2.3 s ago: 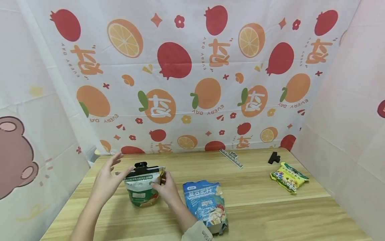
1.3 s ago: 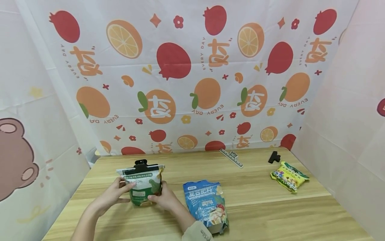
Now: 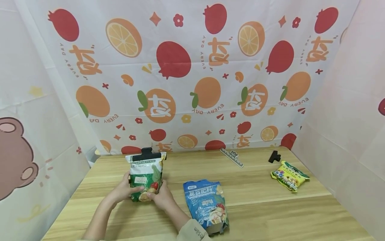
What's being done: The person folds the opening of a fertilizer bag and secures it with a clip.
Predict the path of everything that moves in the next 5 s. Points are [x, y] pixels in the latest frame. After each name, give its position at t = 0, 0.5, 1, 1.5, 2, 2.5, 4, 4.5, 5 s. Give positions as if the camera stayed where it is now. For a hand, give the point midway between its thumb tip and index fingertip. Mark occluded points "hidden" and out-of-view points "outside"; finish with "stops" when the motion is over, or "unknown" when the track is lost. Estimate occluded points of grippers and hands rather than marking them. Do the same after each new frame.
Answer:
green and white fertilizer bag: [146, 179] [142, 184] [141, 185] stops
wide black clip: [147, 155] [143, 163] [145, 164] [144, 168] stops
left hand: [127, 180] [124, 183] [121, 183] [119, 184] [118, 184] [122, 178] [176, 194] stops
right hand: [141, 188] [137, 192] [136, 193] [135, 193] [134, 193] [144, 171] [212, 192] stops

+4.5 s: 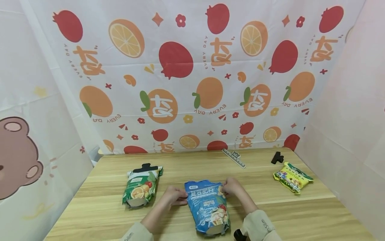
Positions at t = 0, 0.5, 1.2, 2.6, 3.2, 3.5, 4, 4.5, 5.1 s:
blue fertilizer bag: [207, 206] [207, 206] [207, 199] [207, 173] [206, 174] [206, 175] [207, 176] [207, 180] [207, 180]
left hand: [177, 196] [177, 196] [178, 188] [178, 160] [176, 165] [176, 166] [188, 165] stops
right hand: [214, 192] [213, 191] [213, 186] [216, 160] [216, 165] [217, 166] [210, 164] stops

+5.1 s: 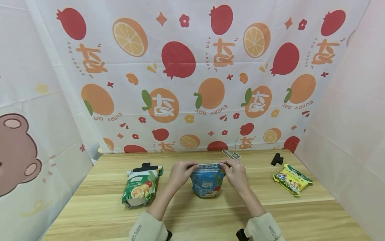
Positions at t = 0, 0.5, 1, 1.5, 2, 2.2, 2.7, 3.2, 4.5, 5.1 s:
long silver metal clip: [233, 156] [233, 156] [233, 156] [233, 156] [233, 156] [233, 156] [233, 156] [235, 159] [240, 170] [239, 167]
left hand: [190, 166] [197, 167] [197, 167] [187, 168] [186, 167] [182, 167] stops
right hand: [210, 164] [198, 167] [198, 166] [207, 165] [209, 164] [214, 165] [215, 163] [226, 149] [238, 177] [235, 168]

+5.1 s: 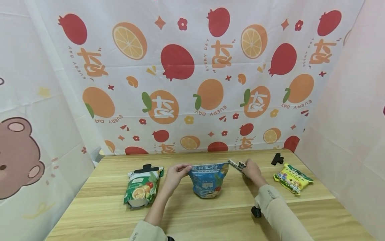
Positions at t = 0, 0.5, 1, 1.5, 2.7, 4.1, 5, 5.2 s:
long silver metal clip: [239, 167] [237, 166] [229, 153] [218, 148] [207, 162] [205, 166] [209, 166] [209, 166]
right hand: [235, 168] [231, 163] [223, 151] [213, 147] [202, 159] [197, 163] [216, 167] [215, 167]

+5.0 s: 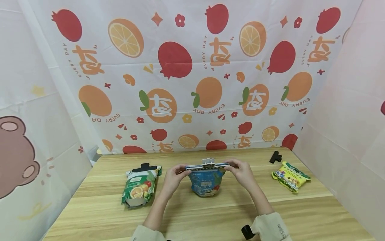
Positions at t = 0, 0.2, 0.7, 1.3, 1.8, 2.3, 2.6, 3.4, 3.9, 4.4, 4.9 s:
blue fertilizer bag: [206, 181] [206, 181] [207, 181] [206, 181] [204, 180] [202, 178] [203, 176] [200, 178] [198, 181] stops
long silver metal clip: [208, 165] [208, 165] [208, 165] [208, 164] [205, 163] [203, 159] [203, 156] [201, 157] [198, 162] stops
left hand: [180, 170] [180, 169] [186, 179] [186, 180] [185, 181] [184, 181] [183, 181] [182, 184] [180, 186] [179, 185] [180, 183]
right hand: [214, 166] [214, 166] [206, 179] [203, 182] [202, 183] [201, 182] [201, 181] [198, 184] [195, 186] stops

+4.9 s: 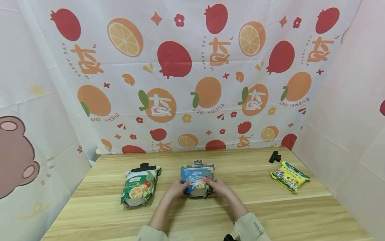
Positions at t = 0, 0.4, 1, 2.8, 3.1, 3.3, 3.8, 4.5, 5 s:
small yellow fertilizer bag: [291, 177] [291, 177] [291, 177] hidden [280, 183] [274, 186] [271, 186] [267, 182] [261, 179]
left hand: [179, 183] [180, 182] [177, 179] [238, 185] [243, 188] [247, 188] [251, 190] [247, 190] [244, 183]
right hand: [194, 184] [194, 184] [210, 180] unknown

